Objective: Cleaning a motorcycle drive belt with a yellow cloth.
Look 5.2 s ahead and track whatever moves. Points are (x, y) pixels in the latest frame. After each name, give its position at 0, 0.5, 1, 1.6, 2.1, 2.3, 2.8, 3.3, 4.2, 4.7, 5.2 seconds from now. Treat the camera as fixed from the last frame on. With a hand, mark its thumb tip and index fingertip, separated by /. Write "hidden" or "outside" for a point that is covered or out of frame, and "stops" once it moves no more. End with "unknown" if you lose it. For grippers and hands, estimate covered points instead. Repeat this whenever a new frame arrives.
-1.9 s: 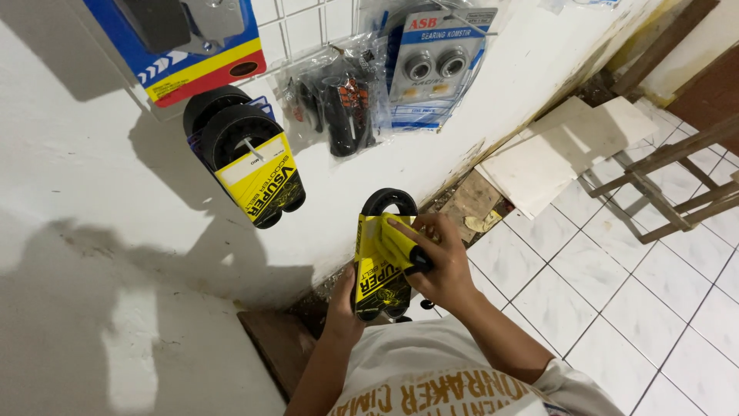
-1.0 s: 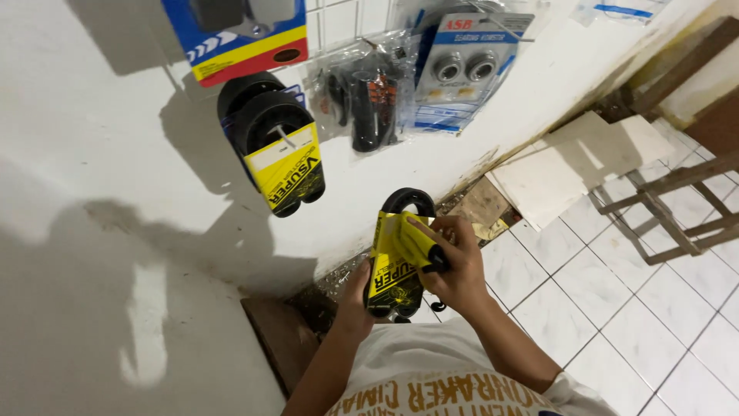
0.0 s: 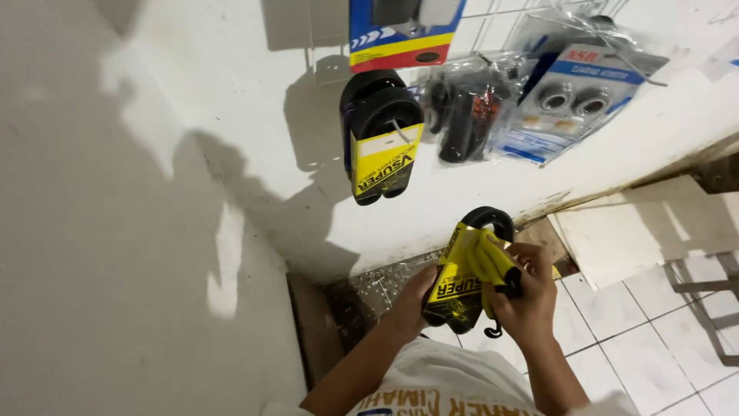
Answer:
black drive belt in yellow sleeve: (465, 270) (445, 260) (439, 253) (442, 264) (443, 264) (433, 253) (437, 261) (433, 255) (439, 263) stops
yellow cloth with black end: (493, 265) (470, 254) (425, 298) (453, 269) (469, 242) (438, 269) (462, 250) (445, 261) (469, 235) (477, 235) (465, 248)
left hand: (432, 265)/(456, 266) (410, 260)/(438, 258) (399, 260)/(427, 258) (408, 265)/(433, 264) (408, 267)/(432, 265) (396, 262)/(420, 257) (402, 265)/(428, 258) (396, 264)/(421, 260) (405, 266)/(428, 264) (407, 269)/(428, 265) (402, 269)/(431, 270)
right hand: (490, 281)/(495, 250) (468, 270)/(468, 229) (433, 317)/(416, 277) (456, 295)/(451, 245) (471, 268)/(474, 221) (440, 285)/(435, 248) (464, 277)/(463, 224) (432, 279)/(439, 244) (468, 263)/(469, 215) (468, 261)/(475, 215) (444, 273)/(460, 233)

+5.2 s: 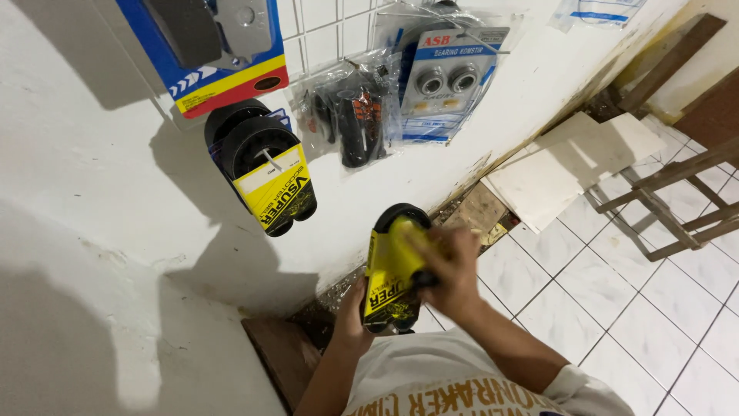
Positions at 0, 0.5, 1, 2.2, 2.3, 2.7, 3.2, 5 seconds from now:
yellow cloth with black end: (408, 251) (395, 282) (382, 331) (409, 242) (394, 265) (402, 266) (442, 254) hidden
right hand: (394, 278)/(399, 237) (389, 301)/(385, 268) (380, 342)/(363, 313) (408, 264)/(408, 217) (399, 284)/(394, 235) (407, 282)/(403, 233) (441, 270)/(442, 230) outside/(475, 413)

